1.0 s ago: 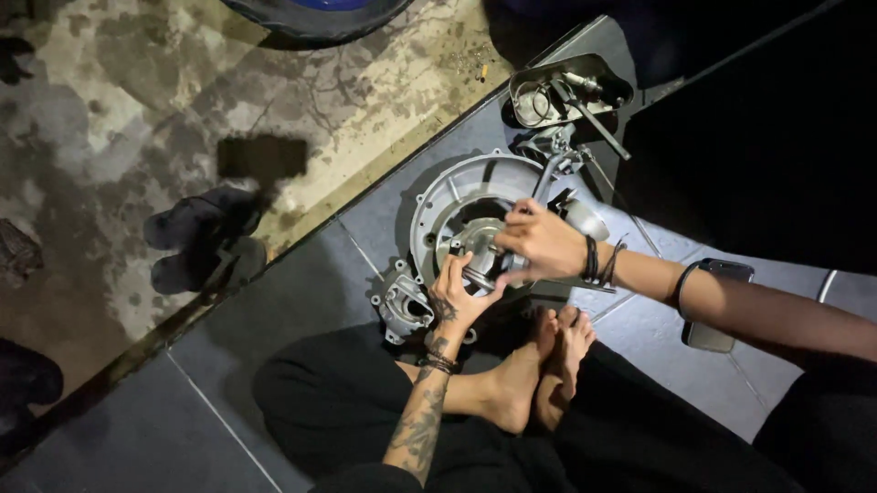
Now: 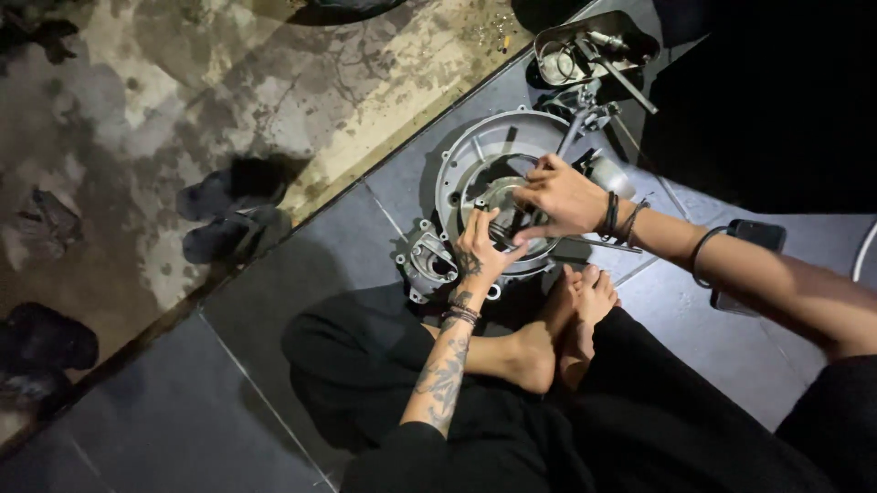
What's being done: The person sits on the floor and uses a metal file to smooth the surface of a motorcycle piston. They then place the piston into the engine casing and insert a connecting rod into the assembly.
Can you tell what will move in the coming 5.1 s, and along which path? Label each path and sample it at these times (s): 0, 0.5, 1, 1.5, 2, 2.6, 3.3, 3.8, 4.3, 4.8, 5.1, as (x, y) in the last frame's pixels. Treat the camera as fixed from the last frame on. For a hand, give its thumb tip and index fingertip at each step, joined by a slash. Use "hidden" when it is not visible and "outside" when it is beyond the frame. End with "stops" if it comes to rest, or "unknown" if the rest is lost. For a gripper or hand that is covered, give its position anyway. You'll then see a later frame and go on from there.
silver motorcycle piston: (502, 227) (509, 222) (515, 221) (512, 214) (514, 211) (494, 179) (485, 144) (482, 140) stops
flat metal file: (560, 155) (585, 145) (589, 134) (590, 122) (599, 86) (609, 52) (620, 59) (618, 56) (588, 119) (568, 175) (590, 178)
white spark plug: (607, 41) (607, 41) (607, 41) (607, 41) (607, 41) (607, 41) (602, 43) (602, 65) (554, 133) (515, 211) (533, 220)
left hand: (527, 239)/(497, 213) (528, 239)/(497, 213) (528, 239)/(498, 212) (527, 238)/(497, 211) (524, 237)/(496, 213) (501, 207)/(476, 176) (492, 164)/(463, 135) (487, 160)/(457, 134) (527, 176)/(518, 156) (515, 224)/(511, 206) (532, 240)/(531, 226)
right hand: (516, 243)/(527, 205) (523, 225)/(539, 191) (519, 222)/(536, 183) (577, 121)/(597, 121) (639, 68)/(649, 61) (621, 65)/(633, 56) (608, 69)/(619, 63) (606, 85)/(629, 86) (555, 160)/(564, 151) (562, 198)/(550, 185) (576, 203)/(574, 191)

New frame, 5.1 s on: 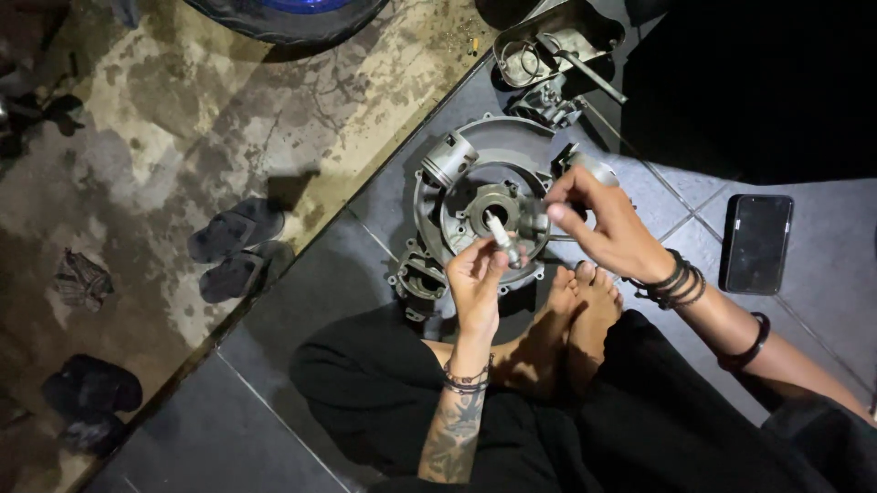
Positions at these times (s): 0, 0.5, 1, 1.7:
flat metal file: (559, 185) (569, 214) (579, 211) (583, 216)
white spark plug: (502, 238) (506, 256) (495, 246) (500, 255)
left hand: (510, 254)/(511, 237) (528, 261)/(512, 252) (513, 252)/(488, 238) (519, 253)/(499, 245)
right hand: (548, 212)/(546, 200) (538, 241)/(544, 223) (532, 229)/(544, 214) (537, 235)/(553, 220)

